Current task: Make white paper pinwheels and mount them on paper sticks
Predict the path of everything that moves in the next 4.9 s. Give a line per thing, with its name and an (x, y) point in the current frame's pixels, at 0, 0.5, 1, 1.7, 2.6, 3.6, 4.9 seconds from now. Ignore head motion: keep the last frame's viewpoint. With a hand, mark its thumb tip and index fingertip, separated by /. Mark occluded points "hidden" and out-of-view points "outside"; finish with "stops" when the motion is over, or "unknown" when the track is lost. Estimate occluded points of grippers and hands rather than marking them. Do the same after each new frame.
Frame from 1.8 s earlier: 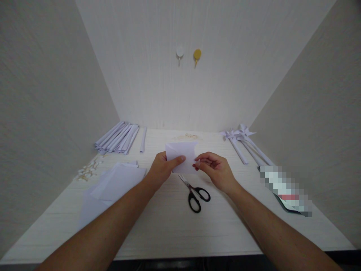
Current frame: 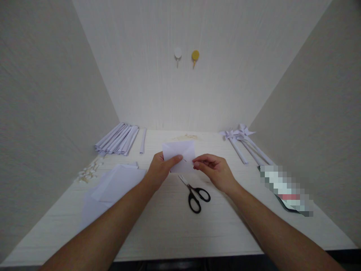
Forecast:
white paper square: (179, 156) (180, 157) (179, 157) (179, 156) (181, 156) (187, 169) (180, 156)
left hand: (184, 157)/(183, 156) (184, 156)/(183, 157) (184, 156)/(183, 155) (185, 155)/(183, 154) (185, 156)/(184, 155) (188, 168)/(185, 167) (184, 156)/(181, 157)
right hand: (193, 165)/(192, 163) (193, 166)/(193, 165) (194, 165)/(194, 163) (194, 164)/(195, 162) (195, 165)/(198, 158) (196, 165)/(201, 158) (194, 168)/(192, 165)

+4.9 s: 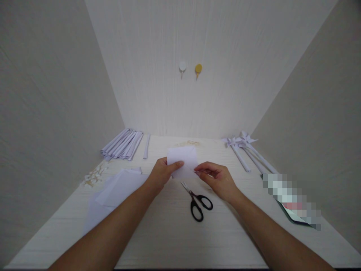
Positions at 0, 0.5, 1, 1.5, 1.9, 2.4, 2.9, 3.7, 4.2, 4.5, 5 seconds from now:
right hand: (196, 174)/(195, 171) (196, 172)/(195, 171) (195, 171)/(196, 170) (195, 171)/(197, 170) (196, 171)/(197, 170) (197, 170)/(199, 170) (196, 172)/(199, 169) (196, 172)/(200, 170) (197, 169)/(201, 170) stops

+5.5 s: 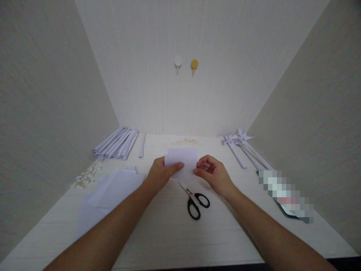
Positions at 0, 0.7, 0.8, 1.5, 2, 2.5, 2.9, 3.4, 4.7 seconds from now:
right hand: (192, 171)/(199, 167) (195, 166)/(196, 163) (196, 166)/(194, 164) (192, 173)/(191, 172) (189, 176)/(190, 175) (189, 175)/(190, 174) (189, 175)/(191, 173) (189, 177)/(191, 174) (190, 175)/(198, 173)

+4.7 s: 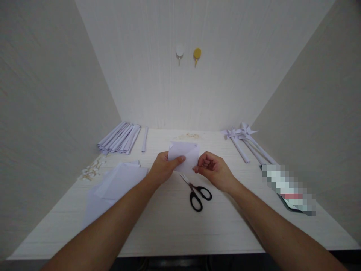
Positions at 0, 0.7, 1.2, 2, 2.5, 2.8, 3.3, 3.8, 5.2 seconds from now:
white paper square: (184, 156) (184, 157) (184, 157) (160, 189) hidden hidden hidden hidden hidden
black-handled scissors: (193, 188) (193, 188) (193, 188) (199, 206) (198, 226) outside hidden hidden hidden
left hand: (187, 157)/(184, 160) (187, 158)/(185, 158) (187, 158)/(185, 161) (165, 196)/(166, 184) unknown
right hand: (192, 169)/(200, 167) (193, 169)/(201, 163) (193, 167)/(203, 163) (199, 208)/(202, 203) (195, 221)/(198, 220) outside unknown

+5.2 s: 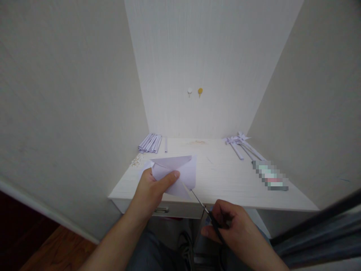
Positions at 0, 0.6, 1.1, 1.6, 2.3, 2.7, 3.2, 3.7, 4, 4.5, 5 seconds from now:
white paper square: (175, 174) (175, 174) (175, 173) (175, 171) (175, 172) (180, 181) (187, 186) (184, 182) (180, 179) (170, 175) (169, 175)
black-handled scissors: (205, 209) (204, 209) (204, 209) (202, 208) (205, 212) (235, 187) (223, 187) (216, 186) (215, 186) (201, 213) (201, 212)
left hand: (179, 170)/(179, 166) (178, 172)/(177, 168) (173, 174)/(172, 166) (182, 179)/(181, 181) (181, 180)/(180, 183) (182, 192)/(181, 177) (187, 197)/(187, 186) (191, 184)/(186, 178) (185, 180)/(182, 177) (177, 173)/(172, 163) (176, 175)/(172, 167)
right hand: (205, 228)/(222, 225) (205, 229)/(220, 227) (201, 224)/(216, 223) (198, 223)/(213, 222) (203, 229)/(216, 228) (215, 195)/(221, 195) (205, 198)/(215, 193) (201, 194)/(209, 191) (198, 191)/(210, 191) (194, 231)/(206, 229) (192, 226)/(207, 227)

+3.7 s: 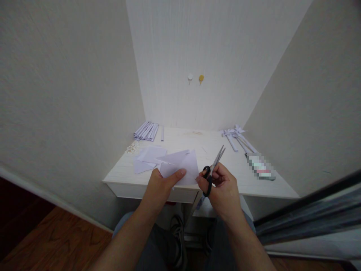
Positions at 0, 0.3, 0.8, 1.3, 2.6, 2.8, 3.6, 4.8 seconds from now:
white paper square: (180, 167) (176, 165) (166, 160) (165, 160) (164, 160) (162, 161) (180, 169) (162, 161)
black-handled scissors: (211, 171) (211, 170) (196, 196) (195, 195) (196, 194) (196, 195) (218, 169) (194, 198)
left hand: (186, 169)/(182, 164) (181, 165)/(178, 163) (174, 158)/(169, 148) (172, 159)/(169, 153) (172, 160)/(169, 154) (168, 159)/(167, 156) (180, 167)/(177, 161) (170, 161)/(166, 152)
right hand: (195, 178)/(204, 176) (193, 176)/(204, 176) (187, 211)/(199, 210) (186, 207)/(199, 208) (187, 206)/(200, 207) (188, 206)/(201, 206) (198, 172)/(211, 173) (186, 210)/(197, 209)

